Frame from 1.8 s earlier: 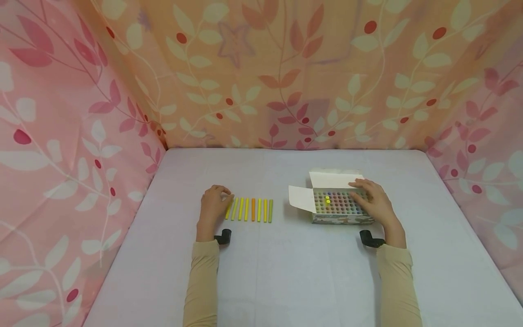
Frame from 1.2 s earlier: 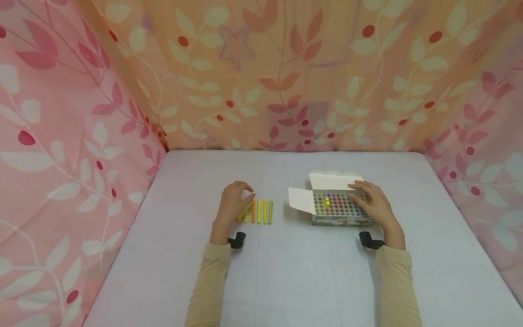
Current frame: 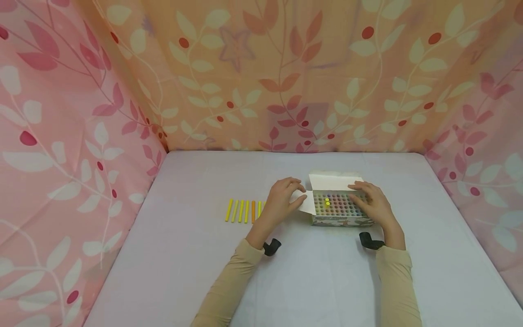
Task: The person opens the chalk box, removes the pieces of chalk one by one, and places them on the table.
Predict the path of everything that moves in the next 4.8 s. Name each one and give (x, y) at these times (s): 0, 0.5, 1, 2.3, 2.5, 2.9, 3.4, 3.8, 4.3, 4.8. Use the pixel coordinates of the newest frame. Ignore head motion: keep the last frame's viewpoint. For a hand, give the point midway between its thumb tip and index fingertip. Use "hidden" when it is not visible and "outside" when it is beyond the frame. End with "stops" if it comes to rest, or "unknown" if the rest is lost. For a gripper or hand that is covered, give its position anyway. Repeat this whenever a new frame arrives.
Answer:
yellow chalk stick: (327, 200) (327, 200) (327, 200) (329, 196) (328, 194) (325, 195) (315, 193) (302, 192) (283, 193) (268, 192)
left hand: (305, 195) (323, 199) (326, 200) (329, 195) (327, 192) (324, 191) (315, 189) (301, 188) (282, 189) (267, 188)

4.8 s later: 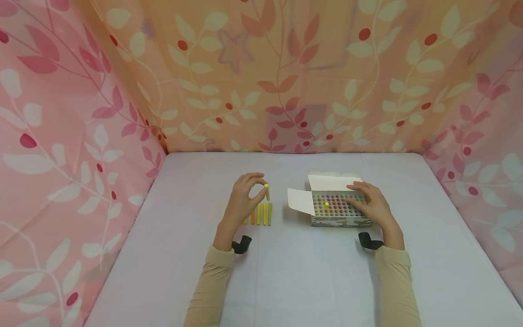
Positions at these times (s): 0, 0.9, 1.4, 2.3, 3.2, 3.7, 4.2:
yellow chalk stick: (267, 193) (240, 197) (224, 205) (222, 211) stops
left hand: (265, 188) (238, 191) (223, 199) stops

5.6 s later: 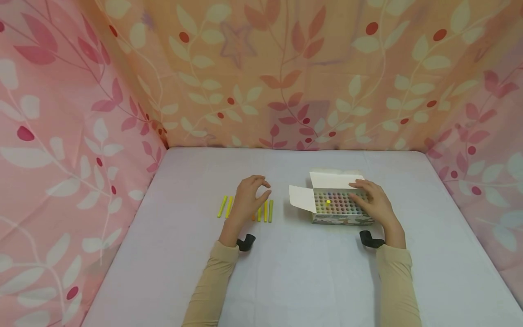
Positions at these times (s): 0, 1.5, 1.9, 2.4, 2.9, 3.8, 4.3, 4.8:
left hand: (268, 191) (324, 200) (328, 201) (329, 202) (331, 204) (330, 203) (331, 200) (330, 194)

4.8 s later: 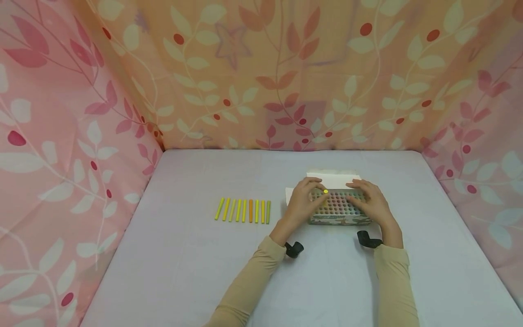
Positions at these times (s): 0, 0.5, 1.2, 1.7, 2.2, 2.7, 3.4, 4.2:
yellow chalk stick: (325, 195) (314, 191) (289, 191) (269, 189) (253, 188) (234, 189) (216, 201) (213, 207)
left hand: (327, 195) (316, 189) (288, 186) (269, 184) (251, 183) (232, 183) (214, 194) (211, 198)

